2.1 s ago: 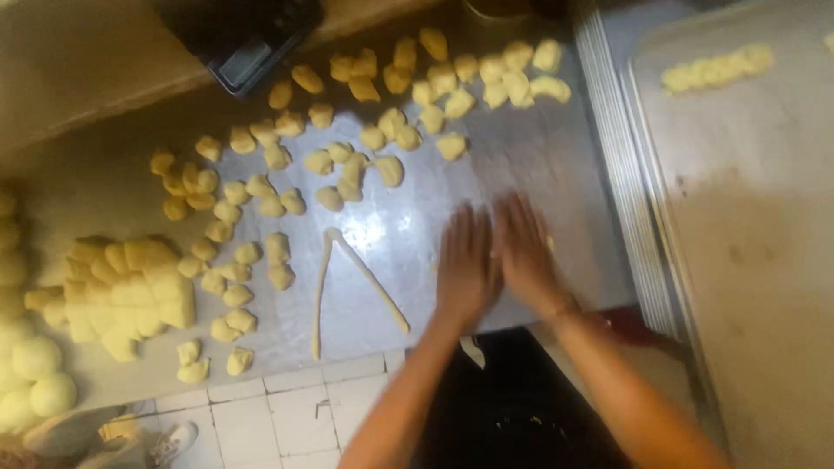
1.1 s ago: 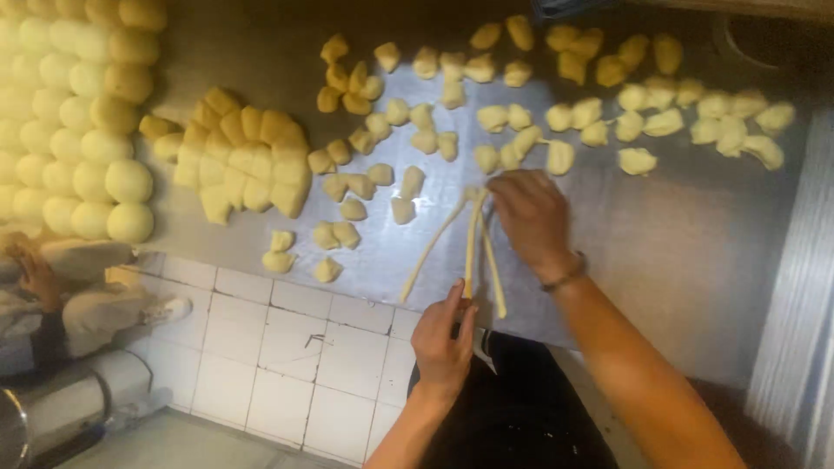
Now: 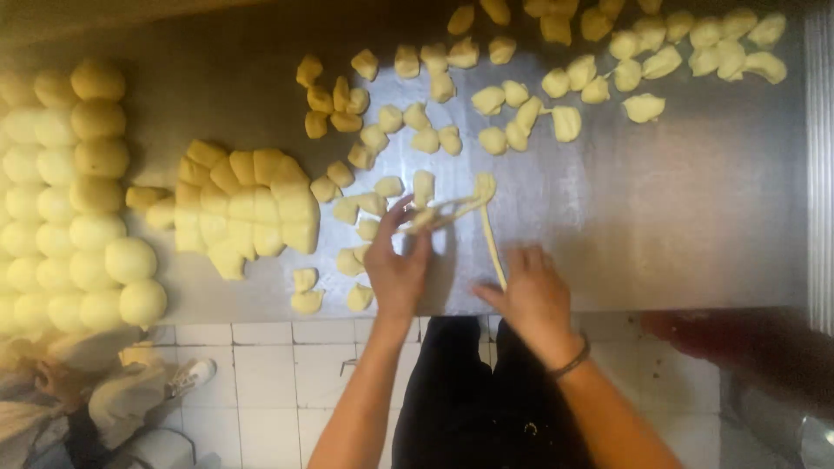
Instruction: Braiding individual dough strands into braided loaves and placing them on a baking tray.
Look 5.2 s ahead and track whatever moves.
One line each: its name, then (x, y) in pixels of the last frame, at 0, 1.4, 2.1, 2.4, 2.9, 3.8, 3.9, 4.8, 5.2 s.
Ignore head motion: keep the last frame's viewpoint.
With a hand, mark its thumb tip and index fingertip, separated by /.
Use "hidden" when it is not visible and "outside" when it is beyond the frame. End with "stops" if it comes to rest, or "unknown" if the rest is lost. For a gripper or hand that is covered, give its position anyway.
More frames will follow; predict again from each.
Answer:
braided dough loaf: hidden (482, 189) (468, 199) (476, 195) (471, 206) (478, 213) (479, 213) (474, 214) (466, 217)
left hand: (426, 225)/(408, 203) (418, 237)/(412, 227) (414, 233)/(406, 219) (492, 257)/(486, 227) (471, 248)/(466, 233) (501, 283)/(495, 257) (481, 290)/(479, 276) (467, 259)/(460, 252) (475, 261)/(463, 255)
right hand: (475, 288)/(506, 245) (447, 229)/(436, 205) (524, 236)/(536, 204) (537, 197)/(542, 189) (522, 230)/(530, 213) (503, 246)/(503, 236) (491, 257)/(486, 242) (495, 269)/(479, 257) (558, 251)/(548, 232)

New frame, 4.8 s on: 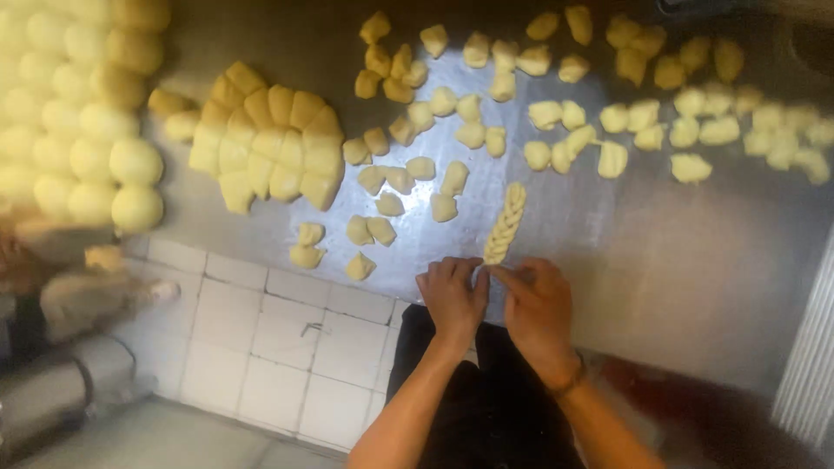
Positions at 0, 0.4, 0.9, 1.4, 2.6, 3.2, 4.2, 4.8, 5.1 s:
braided dough loaf: (504, 225) (496, 226) (482, 223) (473, 247) outside outside hidden hidden hidden
dough piece / strand: (691, 167) (691, 167) (691, 167) (691, 167) (691, 167) (691, 167) (680, 197) (630, 317) (706, 265)
left hand: (483, 268)/(477, 260) (492, 273)/(481, 263) (474, 259)/(457, 267) (505, 253)/(496, 235) outside outside (547, 292)/(547, 260) (570, 255)/(564, 216) (685, 279)/(723, 226)
right hand: (510, 287)/(498, 270) (578, 287)/(575, 266) (562, 247)/(556, 223) (504, 247)/(507, 223) outside outside (711, 212)/(756, 171) (605, 289)/(667, 254) (786, 181)/outside

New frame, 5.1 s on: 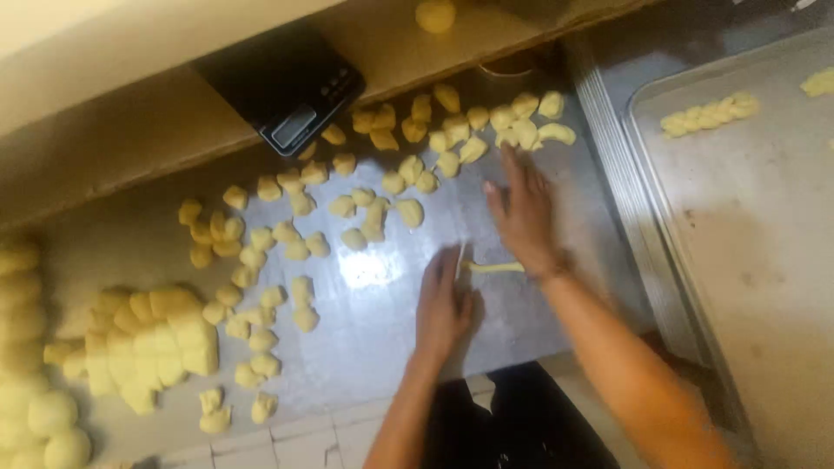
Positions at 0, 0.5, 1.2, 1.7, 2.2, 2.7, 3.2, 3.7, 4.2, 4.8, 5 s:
dough piece / strand: (498, 267) (525, 271) (533, 284) (494, 292) (356, 346) (361, 358) stops
dough piece / strand: (302, 290) (302, 290) (302, 290) (302, 290) (302, 290) (413, 267) (462, 250) (500, 308) (480, 283) (481, 277) (475, 292)
left hand: (466, 290)/(459, 246) (501, 270)/(483, 243) (534, 303)/(513, 266) (461, 330)/(441, 294) (363, 409)/(343, 396) (332, 355)/(308, 335) (450, 292)/(439, 259) (467, 317)/(455, 291) (481, 280)/(458, 248) (440, 302)/(425, 271) (447, 327)/(423, 294)
right hand: (486, 196)/(506, 150) (516, 259)/(517, 230) (538, 306)/(530, 265) (515, 255)/(510, 247) (379, 299)/(348, 293) (408, 279)/(405, 246) (459, 201)/(471, 158) (515, 306)/(505, 279) (479, 284)/(475, 245) (515, 265)/(500, 234) (498, 256)/(496, 247)

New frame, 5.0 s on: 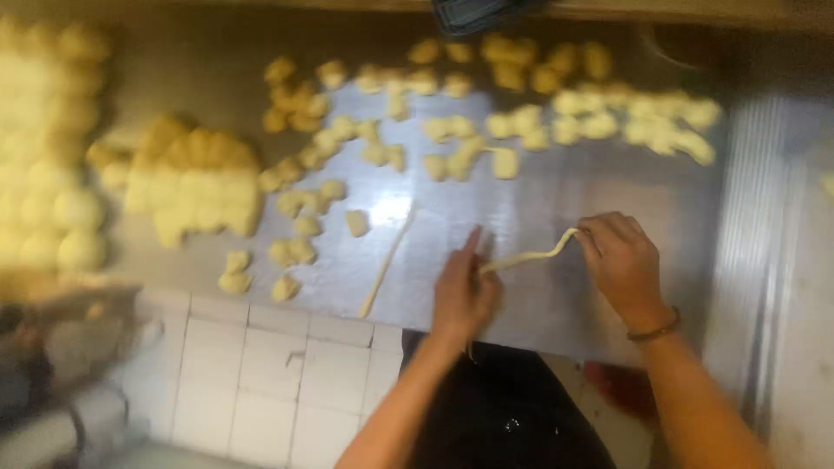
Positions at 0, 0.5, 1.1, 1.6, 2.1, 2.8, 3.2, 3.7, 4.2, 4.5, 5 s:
dough piece / strand: (387, 263) (387, 263) (387, 263) (387, 263) (387, 263) (387, 263) (387, 263) (387, 263) (387, 263) (387, 263) (376, 241)
dough piece / strand: (532, 255) (439, 262) (428, 268) (428, 268) (428, 268) (428, 268) (428, 268) (428, 268) (428, 268) (420, 247) (317, 207)
dough piece / strand: (357, 223) (357, 223) (365, 238) (568, 278) (559, 280) (572, 336) (569, 303) (436, 256) (397, 248) (394, 250) (329, 192)
left hand: (483, 274)/(478, 231) (473, 329)/(466, 303) (452, 364)/(450, 340) (437, 358)/(432, 331) (523, 291)/(532, 251) (570, 322)/(574, 281) (536, 288)/(537, 256) (437, 326)/(430, 302) (391, 344)/(398, 324) (340, 293)/(318, 259) (294, 194)/(286, 168)
right hand: (572, 232)/(575, 222) (436, 223)/(420, 211) (376, 241)/(361, 201) (524, 242)/(562, 203) (572, 213)/(620, 179) (556, 317)/(581, 280) (593, 307)/(613, 266) (473, 221)/(466, 211) (410, 191)/(400, 181) (427, 283)/(443, 269) (334, 272)/(364, 249)

